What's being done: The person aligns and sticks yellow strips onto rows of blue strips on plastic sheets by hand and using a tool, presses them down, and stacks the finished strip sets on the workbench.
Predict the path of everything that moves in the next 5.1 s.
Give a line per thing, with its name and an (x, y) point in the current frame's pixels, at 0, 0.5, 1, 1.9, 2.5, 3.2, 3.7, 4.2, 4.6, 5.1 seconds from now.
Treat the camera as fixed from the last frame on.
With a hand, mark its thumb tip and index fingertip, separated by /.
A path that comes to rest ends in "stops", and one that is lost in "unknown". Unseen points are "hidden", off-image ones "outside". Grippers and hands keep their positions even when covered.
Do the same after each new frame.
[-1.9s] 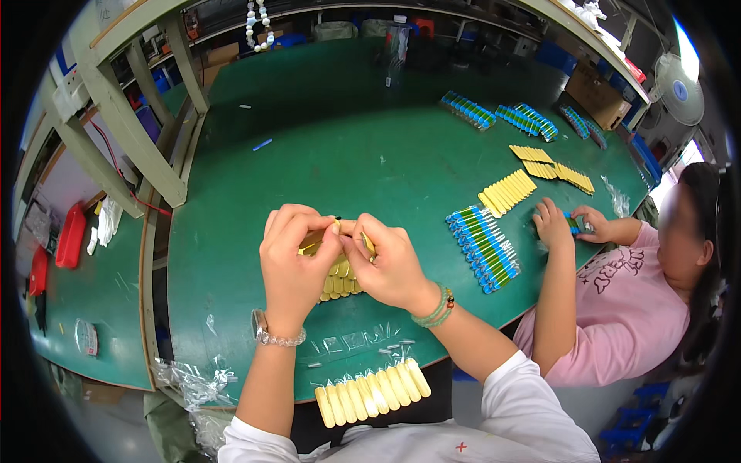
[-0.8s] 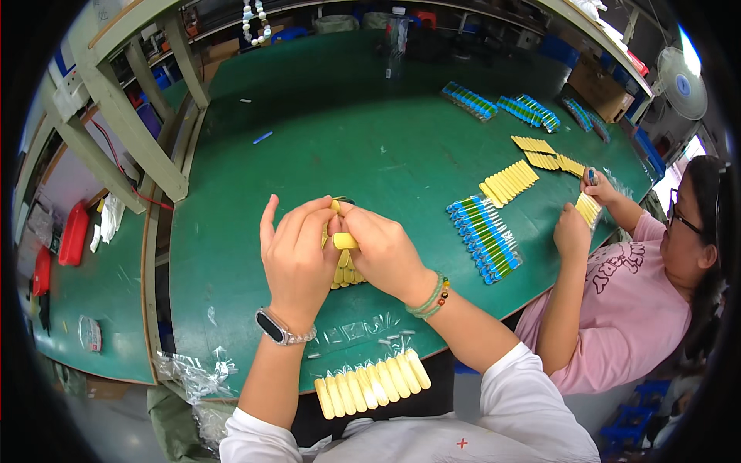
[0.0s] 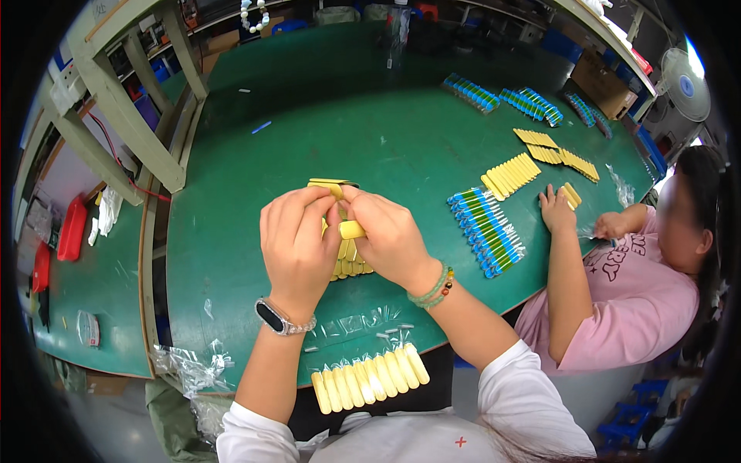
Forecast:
row of yellow-and-blue strips: (330, 192) (321, 196) (319, 209) (362, 188) (339, 225) (306, 287) (318, 221) (320, 248) (325, 259) (325, 259)
single yellow-and-blue stick tool: (352, 229) (334, 242) (340, 233) (425, 160) (392, 176) (348, 222) (364, 189) (346, 228) (368, 178) (349, 201)
clear plastic film strip: (355, 323) (355, 323) (355, 323) (355, 323) (355, 323) (355, 323) (355, 323) (355, 323) (381, 311) (215, 327)
left hand: (333, 211)/(329, 202) (324, 217)/(320, 208) (321, 222)/(315, 216) (246, 228)/(254, 235) (203, 386)/(201, 371) (246, 303)/(293, 275) (280, 218)/(271, 203) (295, 299)/(290, 213) (373, 337)/(381, 296) (200, 331)/(201, 325)
right hand: (346, 217)/(351, 212) (337, 227)/(338, 217) (343, 226)/(338, 216) (385, 171)/(413, 176) (357, 197)/(386, 200) (326, 259)/(356, 243) (347, 231)/(369, 212) (361, 280)/(345, 218) (342, 200)/(351, 179) (342, 180)/(345, 216)

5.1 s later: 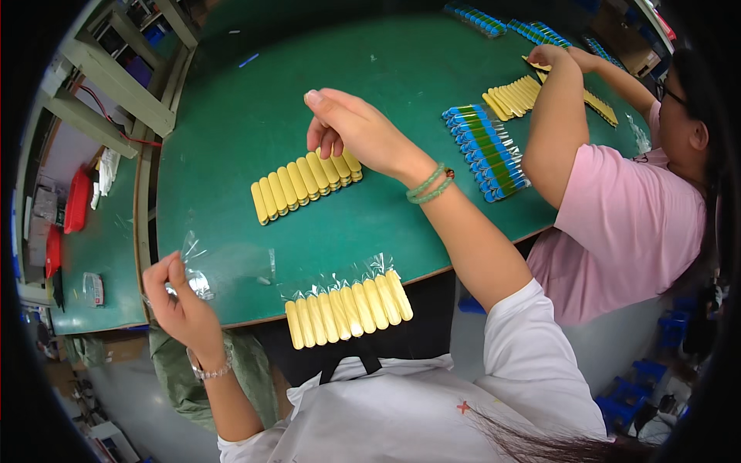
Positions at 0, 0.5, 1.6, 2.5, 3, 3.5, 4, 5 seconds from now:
row of yellow-and-blue strips: (348, 311) (348, 311) (351, 319) (320, 281) (342, 271) (337, 275) (328, 284) (340, 236)
single yellow-and-blue stick tool: (325, 110) (299, 137) (301, 310) (452, 264) (402, 202) (393, 225) (395, 215) (398, 195)
clear plastic film strip: (189, 257) (191, 289) hidden hidden hidden hidden hidden hidden
clear plastic film strip: hidden hidden hidden (301, 249) (327, 242) (314, 247) (274, 261) hidden
left hand: (173, 262)/(176, 257) (223, 319)/(198, 294) (317, 339)/(310, 327) (248, 286)/(241, 277) (278, 298)/(285, 285) (276, 293)/(280, 285) (283, 306)/(282, 296) (327, 226)/(346, 155)
right hand: (312, 86)/(322, 128) (298, 130)/(320, 157) (290, 300)/(295, 290) (399, 245)/(396, 234) (386, 219)/(400, 210) (383, 237)/(393, 229) (288, 264)/(298, 256) (362, 229)/(389, 213)

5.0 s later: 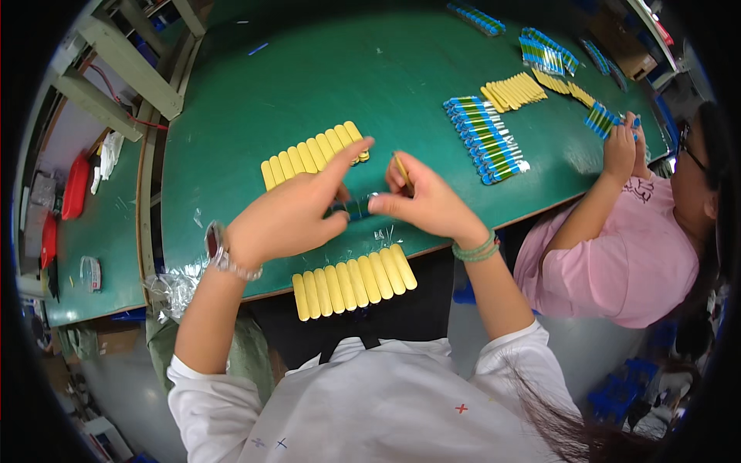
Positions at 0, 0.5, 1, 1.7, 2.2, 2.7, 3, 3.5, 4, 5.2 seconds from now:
row of yellow-and-blue strips: (347, 208) (324, 215) (324, 215) (327, 206) (328, 206) (331, 208) (327, 210) (330, 215) (326, 216) (339, 208)
single yellow-and-blue stick tool: (403, 172) (390, 169) (393, 168) (395, 166) (394, 171) (397, 174) (393, 174) (364, 156) (332, 166) (322, 173)
left hand: (335, 199)/(356, 133) (359, 205)/(388, 146) (344, 226)/(374, 160) (331, 221)/(360, 156) (320, 228)/(344, 164) (320, 228)/(342, 175) (302, 228)/(311, 183) (295, 210)/(302, 185) (319, 202)/(323, 179) (327, 232)/(323, 228)
right hand: (369, 202)/(393, 190) (367, 193)/(372, 172) (367, 190)/(381, 182) (371, 186)/(384, 181) (371, 188)/(385, 185) (375, 190)/(390, 190) (371, 190)/(388, 188) (344, 181)/(366, 168) (329, 202)/(326, 193) (325, 208)/(334, 197)

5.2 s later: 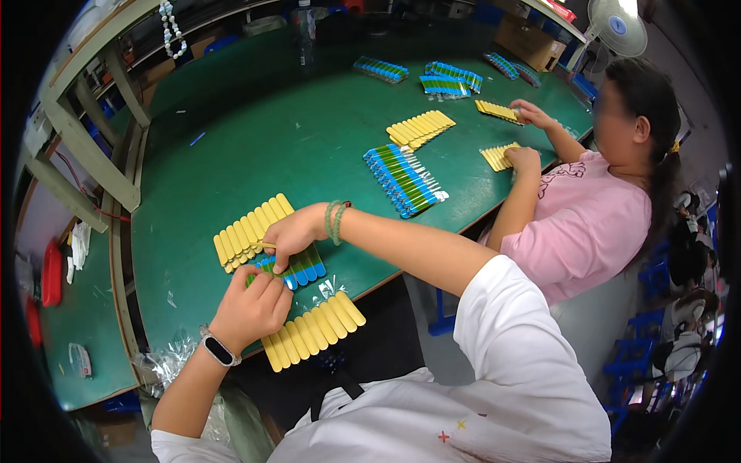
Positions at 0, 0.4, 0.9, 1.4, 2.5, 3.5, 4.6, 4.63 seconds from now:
row of yellow-and-blue strips: (288, 272) (283, 274) (286, 284) (282, 282) (276, 280) (279, 280) (301, 316) (298, 314)
single yellow-and-blue stick tool: (267, 244) (271, 244) (262, 259) (269, 241) (306, 290) (305, 297) (369, 260) (369, 259)
left hand: (282, 294)/(277, 291) (282, 299)/(281, 295) (286, 309)/(285, 306) (273, 314)/(259, 275) (263, 310)/(253, 282) (262, 299)/(267, 278) (257, 341)/(227, 304) (254, 340)/(225, 304)
right hand: (277, 274)/(282, 263) (276, 274)/(285, 253) (279, 288)/(283, 265) (273, 273)/(284, 250) (314, 278)/(309, 267) (308, 285)/(308, 276) (344, 293)/(372, 274) (346, 292)/(373, 273)

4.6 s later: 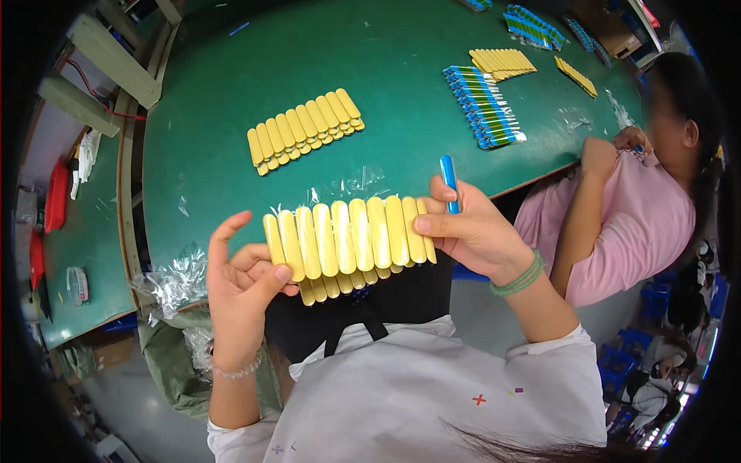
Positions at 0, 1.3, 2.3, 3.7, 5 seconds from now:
row of yellow-and-blue strips: (348, 236) (299, 110) (304, 123) stops
row of yellow-and-blue strips: (351, 282) (351, 282) (351, 282) (352, 275) (346, 220)
single yellow-and-blue stick tool: (449, 184) (368, 55) (378, 53) hidden (407, 187)
clear plastic film strip: (347, 185) (347, 185) (365, 174) hidden hidden
left hand: (287, 264)/(251, 215) (261, 141)/(233, 112) (348, 192)/(344, 171) (329, 312)/(284, 274) (356, 209)/(374, 169)
right hand: (415, 218)/(447, 202) (341, 84)/(366, 75) (348, 56)/(363, 78) (289, 260)/(292, 253) (390, 213)/(372, 155)

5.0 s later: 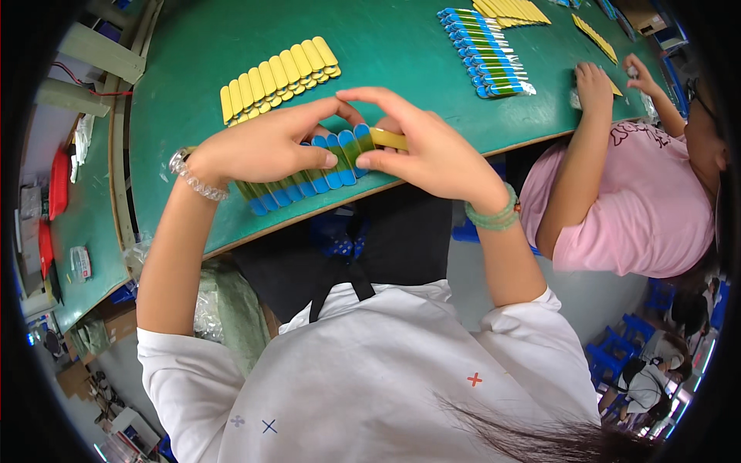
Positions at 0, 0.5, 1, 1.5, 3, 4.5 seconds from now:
single yellow-and-blue stick tool: (389, 139) (391, 139) (394, 126) (393, 123) (406, 148) hidden
left hand: (331, 164)/(355, 119) (351, 165)/(372, 119) (340, 173)/(367, 116) (303, 182)/(320, 133) (269, 216)/(269, 203) (311, 159)/(296, 166)
right hand: (368, 168)/(349, 103) (366, 160)/(357, 117) (366, 136)/(360, 107) (367, 137)/(359, 109) (385, 169)/(377, 152) (319, 163)/(341, 150)

